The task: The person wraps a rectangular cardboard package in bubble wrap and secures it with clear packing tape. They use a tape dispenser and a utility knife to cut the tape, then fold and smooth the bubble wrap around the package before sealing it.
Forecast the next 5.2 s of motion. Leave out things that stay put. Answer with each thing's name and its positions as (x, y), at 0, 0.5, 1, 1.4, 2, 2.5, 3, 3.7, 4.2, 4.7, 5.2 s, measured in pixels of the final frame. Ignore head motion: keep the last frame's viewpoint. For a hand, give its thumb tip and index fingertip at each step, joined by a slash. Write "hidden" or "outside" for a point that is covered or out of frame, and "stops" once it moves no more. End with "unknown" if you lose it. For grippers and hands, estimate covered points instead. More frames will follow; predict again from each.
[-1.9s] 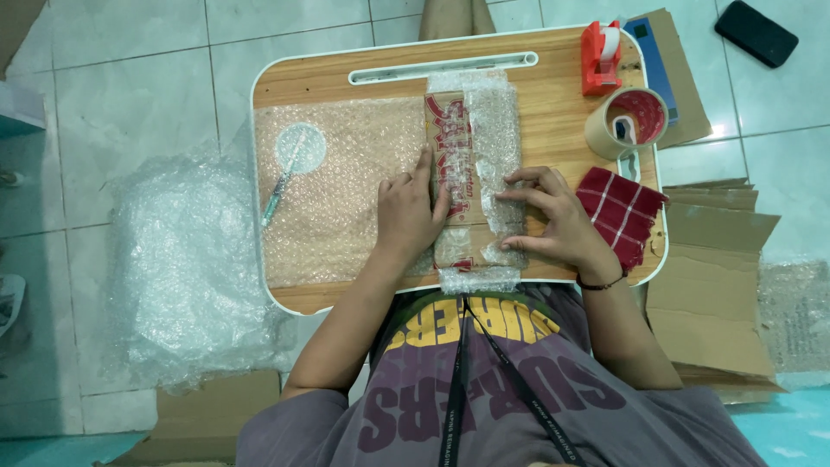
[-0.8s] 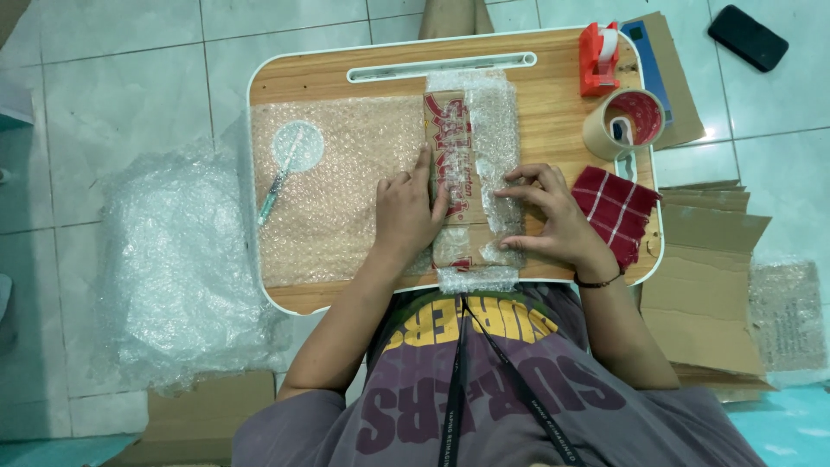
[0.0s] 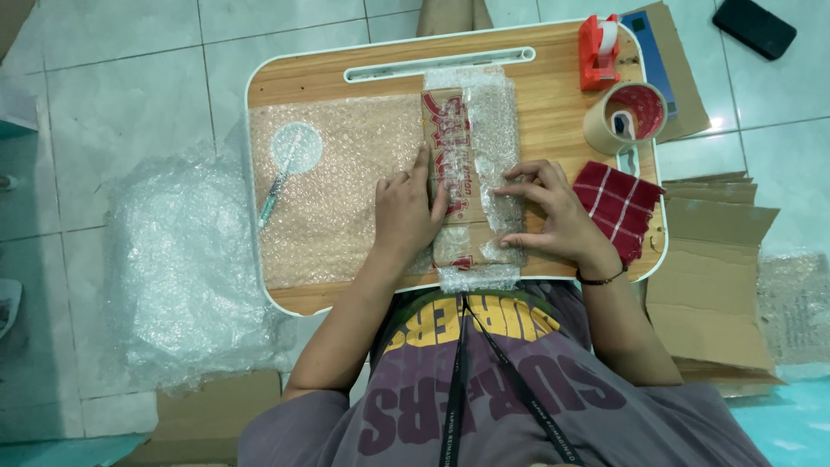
flat cardboard package: (467, 176) (467, 176) (468, 176) (467, 176) (466, 177) (467, 176) (468, 176) (477, 173) (399, 171) (415, 161) (428, 153)
bubble wrap sheet: (371, 187) (371, 186) (371, 186) (371, 186) (369, 187) (369, 187) (370, 187) (378, 188) (412, 197) (396, 193) (401, 183)
left hand: (442, 185)/(422, 146) (442, 185)/(423, 146) (442, 185)/(423, 146) (442, 184)/(423, 146) (441, 186)/(422, 146) (442, 186)/(423, 147) (444, 184)/(422, 146) (468, 213)/(420, 153) (352, 195)/(354, 156) unknown
right hand: (493, 248)/(493, 193) (493, 248)/(493, 194) (493, 248)/(493, 193) (494, 248)/(494, 194) (493, 247)/(492, 193) (493, 247)/(492, 193) (493, 247)/(492, 189) (485, 231)/(509, 173) (538, 197)/(558, 165) (539, 198)/(550, 163) (526, 233)/(538, 163)

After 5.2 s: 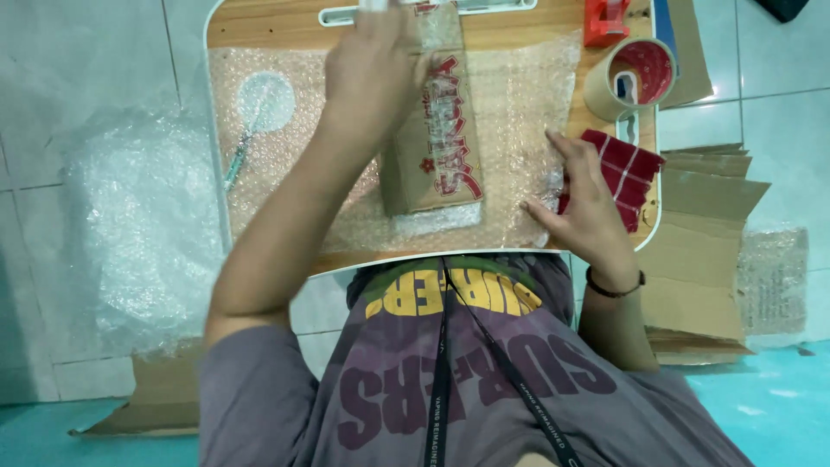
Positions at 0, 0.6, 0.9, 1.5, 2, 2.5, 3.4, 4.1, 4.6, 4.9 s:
flat cardboard package: (425, 114) (431, 102) (440, 77) (470, 126) (462, 119) (410, 238) (428, 221) (433, 114) (436, 121) (442, 124)
left hand: (435, 53)/(398, 4) (433, 84)/(366, 16) (438, 64)/(413, 18) (461, 162)/(450, 176) (407, 178)/(421, 152) (417, 231)/(413, 215) (453, 224)/(435, 202) (397, 107)/(398, 112) (415, 116)/(413, 122) (421, 120)/(418, 126)
right hand: (528, 209)/(548, 133) (531, 233)/(550, 208) (523, 214)/(541, 204) (541, 206)/(522, 160) (526, 219)/(524, 193) (505, 254)/(495, 222) (503, 218)/(527, 198) (547, 163)/(580, 132) (549, 156)/(595, 112) (522, 163)/(569, 99)

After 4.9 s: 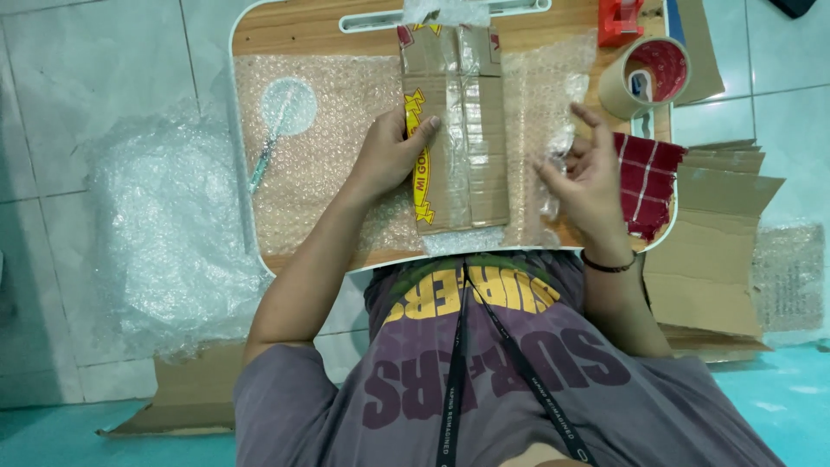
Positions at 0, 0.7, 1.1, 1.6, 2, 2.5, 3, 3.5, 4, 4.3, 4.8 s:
bubble wrap sheet: (409, 152) (396, 154) (394, 155) (379, 155) (376, 154) stops
left hand: (434, 124)/(431, 131) (442, 132)/(434, 135) (444, 133)/(432, 125) (435, 138)/(426, 103) (439, 143)/(426, 109) (436, 142)/(426, 110) (436, 142)/(433, 119) (434, 144)/(433, 120) (433, 145)/(432, 121) (435, 146)/(433, 126) (429, 152)/(427, 103)
right hand: (532, 164)/(577, 101) (525, 171)/(550, 115) (530, 165)/(552, 115) (479, 204)/(470, 154) (521, 152)/(540, 140) (509, 141)/(530, 140) (514, 138)/(533, 140) (513, 139)/(532, 141) (513, 138)/(530, 139) (513, 139)/(526, 138) (512, 146)/(525, 136)

